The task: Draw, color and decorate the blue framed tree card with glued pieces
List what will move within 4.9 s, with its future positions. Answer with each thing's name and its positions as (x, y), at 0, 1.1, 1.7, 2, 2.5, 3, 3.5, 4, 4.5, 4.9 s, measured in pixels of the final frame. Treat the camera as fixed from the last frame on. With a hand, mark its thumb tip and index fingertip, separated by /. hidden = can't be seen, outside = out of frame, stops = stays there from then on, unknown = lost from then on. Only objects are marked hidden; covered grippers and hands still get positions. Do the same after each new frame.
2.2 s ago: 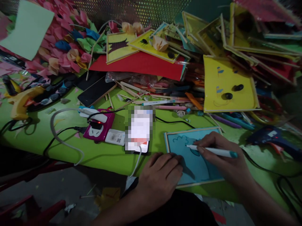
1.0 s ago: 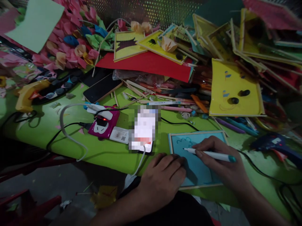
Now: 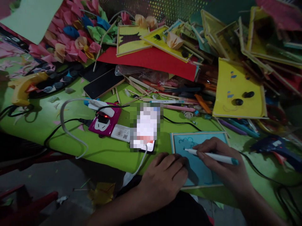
white marker with teal end: (212, 156) (207, 153) (206, 151) (206, 150) (207, 150) (224, 150) (251, 145) (218, 151) (209, 151) (212, 150)
right hand: (198, 151)/(201, 154) (194, 150)/(197, 151) (193, 148)/(197, 150) (194, 147)/(197, 148) (194, 147)/(198, 149) (209, 146)/(214, 144) (249, 143)/(244, 139) (213, 148)/(209, 148) (203, 148)/(200, 149) (205, 148)/(202, 149)

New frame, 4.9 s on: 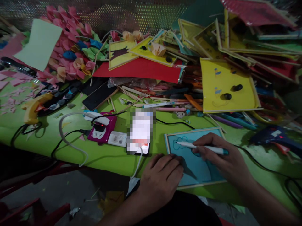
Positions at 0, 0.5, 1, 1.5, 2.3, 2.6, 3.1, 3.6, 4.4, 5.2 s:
white marker with teal end: (203, 148) (252, 138) (284, 146) (279, 152) (255, 146) (246, 137) (230, 154) (216, 156) (214, 163) (200, 125)
left hand: (180, 171)/(184, 168) (178, 170)/(184, 167) (176, 171)/(184, 166) (174, 181)/(173, 169) (174, 168)/(177, 166) (175, 171)/(176, 166) (180, 160)/(183, 154) (179, 157)/(192, 152) (182, 162)/(197, 152) (191, 172)/(193, 160)
right hand: (196, 146)/(195, 147) (266, 130)/(249, 134) outside/(286, 142) outside/(283, 148) (264, 151)/(258, 141) (262, 148)/(253, 137) (244, 159)/(234, 150) (224, 164)/(216, 156) (215, 167)/(209, 165) (203, 130)/(197, 124)

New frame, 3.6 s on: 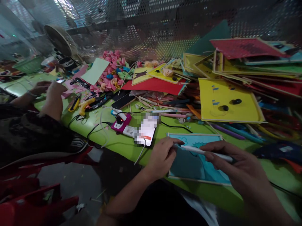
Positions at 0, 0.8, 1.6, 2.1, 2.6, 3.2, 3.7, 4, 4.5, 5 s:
white marker with teal end: (204, 153) (202, 158) (195, 128) (176, 122) stops
dark blue pen: hidden hidden hidden hidden hidden hidden (183, 107) (194, 118) (190, 155) (191, 159)
left hand: (173, 149)/(183, 146) (175, 154)/(188, 147) (180, 161)/(184, 152) (181, 163)/(185, 160) (181, 163)/(185, 160) (181, 162)/(185, 160) (180, 161)/(185, 158) (177, 157)/(181, 152) (177, 153)/(180, 151) (176, 151)/(178, 153)
right hand: (204, 154)/(203, 151) (197, 156)/(196, 157) (195, 130)/(193, 127) (177, 115)/(178, 116) (180, 115)/(181, 114) (184, 104)/(185, 105) (189, 108)/(190, 107) (198, 120)/(199, 120) (204, 160)/(199, 156) (197, 163)/(193, 159)

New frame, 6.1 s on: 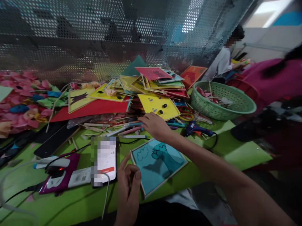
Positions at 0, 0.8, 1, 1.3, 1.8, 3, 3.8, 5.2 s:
teal highlighter pen: (175, 125) (175, 125) (175, 125) (178, 127) (161, 170) (156, 151) (154, 155) (154, 155)
left hand: (137, 169)/(129, 156) (140, 169)/(134, 157) (140, 169)/(134, 157) (140, 168)/(135, 157) (151, 175)/(151, 166) (154, 193)/(153, 193) stops
right hand: (142, 125)/(140, 121) (180, 127)/(178, 126) (181, 127)/(177, 126) (181, 130)/(180, 128) (168, 168)/(163, 168) (155, 152)/(152, 149) (154, 156)/(150, 154) (154, 156)/(150, 154)

